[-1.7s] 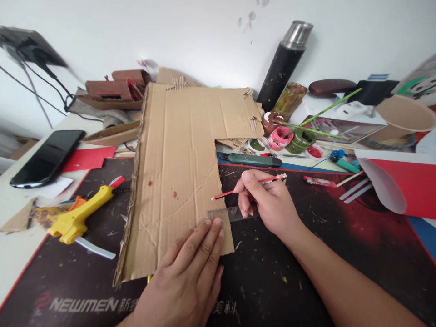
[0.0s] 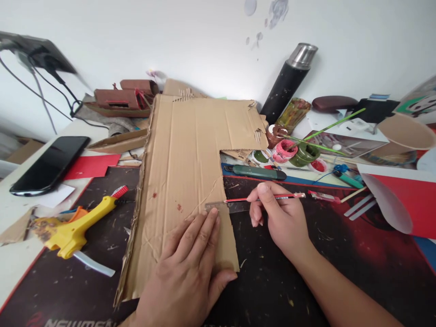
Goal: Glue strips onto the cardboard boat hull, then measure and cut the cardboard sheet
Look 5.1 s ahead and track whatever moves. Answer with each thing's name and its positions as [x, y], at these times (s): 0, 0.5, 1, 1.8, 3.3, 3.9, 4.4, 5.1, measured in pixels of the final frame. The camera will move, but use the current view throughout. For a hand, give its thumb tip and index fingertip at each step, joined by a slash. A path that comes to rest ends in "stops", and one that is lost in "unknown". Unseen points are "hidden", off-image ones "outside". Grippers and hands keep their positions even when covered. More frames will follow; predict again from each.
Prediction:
red pencil: [264, 198] [267, 195] [266, 196] [255, 201] [246, 199] [246, 200] [246, 200] [262, 193]
clear plastic ruler: [241, 206] [242, 206] [243, 207] [238, 210] [233, 210] [233, 211] [233, 211] [242, 207]
right hand: [258, 181]/[248, 202] [265, 178]/[253, 198] [261, 179]/[251, 199] [250, 184]/[240, 204] [240, 185]/[233, 205] [240, 184]/[234, 205] [241, 185]/[233, 205] [259, 177]/[248, 196]

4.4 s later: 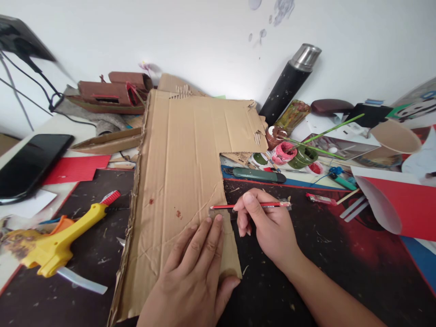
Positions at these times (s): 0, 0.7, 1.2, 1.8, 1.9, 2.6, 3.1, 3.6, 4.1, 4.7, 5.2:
red pencil: [250, 206] [267, 199] [267, 198] [277, 193] [278, 192] [271, 195] [270, 194] [270, 194] [270, 193] [269, 192] [252, 185]
clear plastic ruler: [234, 215] [244, 211] [244, 212] [251, 202] [252, 201] [244, 184] [245, 187] [245, 187] [245, 187] [245, 187] [238, 187]
left hand: [240, 273]/[227, 229] [240, 271]/[226, 226] [237, 270]/[225, 227] [241, 257]/[225, 212] [241, 253]/[224, 209] [237, 236]/[220, 199] [231, 237]/[219, 200] [234, 236]/[222, 198] [233, 234]/[222, 200] stops
right hand: [246, 191]/[236, 211] [264, 183]/[251, 201] [269, 181]/[252, 201] [280, 176]/[262, 195] [280, 176]/[262, 194] [269, 180]/[256, 198] [266, 180]/[255, 200] [269, 180]/[256, 199] [269, 178]/[256, 197] [268, 178]/[255, 197] [250, 171]/[238, 191]

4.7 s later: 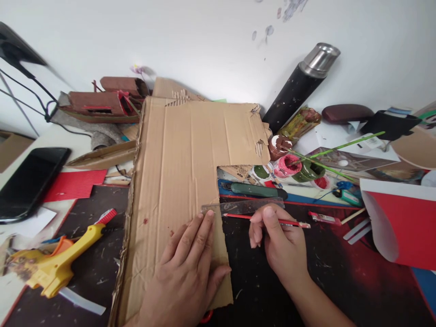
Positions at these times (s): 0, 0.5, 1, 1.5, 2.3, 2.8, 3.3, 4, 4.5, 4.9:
red pencil: [266, 220] [248, 213] [239, 210] [239, 210] [239, 210] [240, 211] [266, 212] stops
clear plastic ruler: [242, 207] [235, 207] [233, 202] [233, 203] [233, 203] [234, 204] [240, 207] [241, 205] [242, 199] [242, 200]
left hand: [229, 258]/[217, 220] [229, 259]/[217, 220] [228, 258]/[217, 220] [228, 257]/[217, 220] [227, 257]/[217, 221] [227, 256]/[217, 220] [223, 255]/[217, 218] [226, 252]/[216, 213] [229, 243]/[217, 203] [228, 238]/[216, 201]
right hand: [265, 205]/[251, 221] [247, 199]/[234, 216] [237, 196]/[227, 213] [235, 196]/[225, 213] [235, 196]/[226, 214] [238, 197]/[227, 214] [270, 197]/[252, 212] [275, 198]/[253, 212] [272, 198]/[252, 212] [269, 197]/[251, 212]

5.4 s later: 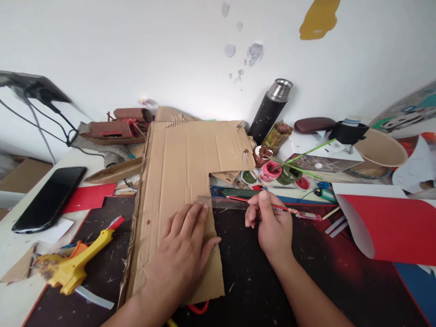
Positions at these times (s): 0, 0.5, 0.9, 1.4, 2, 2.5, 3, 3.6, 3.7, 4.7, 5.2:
red pencil: [262, 203] [258, 206] [255, 210] [254, 213] [255, 213] [251, 211] [249, 210] [248, 212] [248, 212] [241, 205] [238, 184]
clear plastic ruler: [230, 203] [228, 202] [222, 198] [223, 218] [213, 202] [226, 195] [226, 194] [229, 194] [228, 194] [226, 195] [223, 196]
left hand: [216, 233]/[207, 206] [197, 218]/[200, 220] [196, 215]/[200, 212] [196, 221]/[197, 224] [193, 201]/[194, 191] [208, 230]/[205, 205] [212, 232]/[205, 206] stops
right hand: [261, 189]/[249, 204] [258, 192]/[246, 206] [256, 196]/[242, 211] [254, 199]/[240, 213] [254, 199]/[240, 213] [249, 198]/[239, 212] [246, 198]/[237, 213] [244, 200]/[235, 215] [244, 201]/[235, 215] [239, 191]/[231, 207] [240, 171]/[231, 187]

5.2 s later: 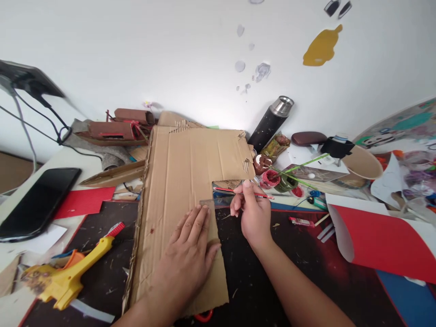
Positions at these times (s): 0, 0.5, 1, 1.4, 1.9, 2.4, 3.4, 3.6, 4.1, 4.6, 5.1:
red pencil: [244, 193] [232, 201] [228, 202] [228, 202] [228, 202] [228, 202] [238, 207] [250, 223] [275, 250] [281, 238] [275, 239]
clear plastic ruler: [226, 203] [220, 205] [217, 207] [217, 208] [217, 207] [217, 208] [220, 203] [226, 198] [227, 200] [225, 199] [242, 215]
left hand: [216, 239]/[210, 211] [216, 240]/[211, 212] [216, 240]/[212, 212] [216, 240]/[211, 212] [216, 240]/[211, 212] [216, 240]/[211, 211] [214, 239]/[214, 218] [212, 235]/[212, 211] [198, 235]/[210, 223] [201, 224]/[204, 220] [216, 240]/[220, 242]
right hand: [246, 180]/[235, 194] [231, 189]/[222, 203] [225, 193]/[218, 207] [225, 192]/[218, 208] [226, 193]/[218, 207] [226, 193]/[218, 208] [237, 195]/[225, 207] [245, 211]/[232, 223] [267, 245]/[257, 239] [269, 242]/[269, 228] [261, 254]/[260, 231]

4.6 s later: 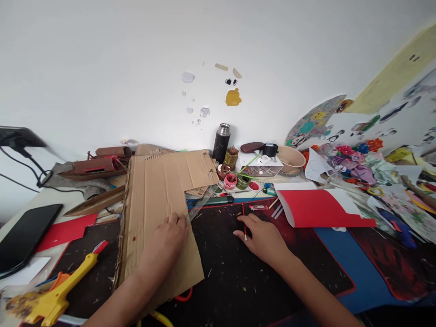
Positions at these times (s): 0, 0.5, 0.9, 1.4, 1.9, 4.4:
clear plastic ruler: [200, 205] [213, 214] [225, 218] [217, 218] stops
red and yellow handled scissors: [167, 304] [167, 304] [167, 304] [167, 304] [167, 304] [168, 288]
left hand: [178, 227]/[182, 226] [190, 234]/[196, 237] [214, 243]/[219, 226] [132, 221]/[128, 208] [137, 213]/[130, 196] unknown
right hand: [237, 230]/[237, 219] [233, 241]/[231, 223] [248, 227]/[238, 220] [244, 229]/[233, 221] [217, 244]/[219, 255] [180, 303]/[170, 281]

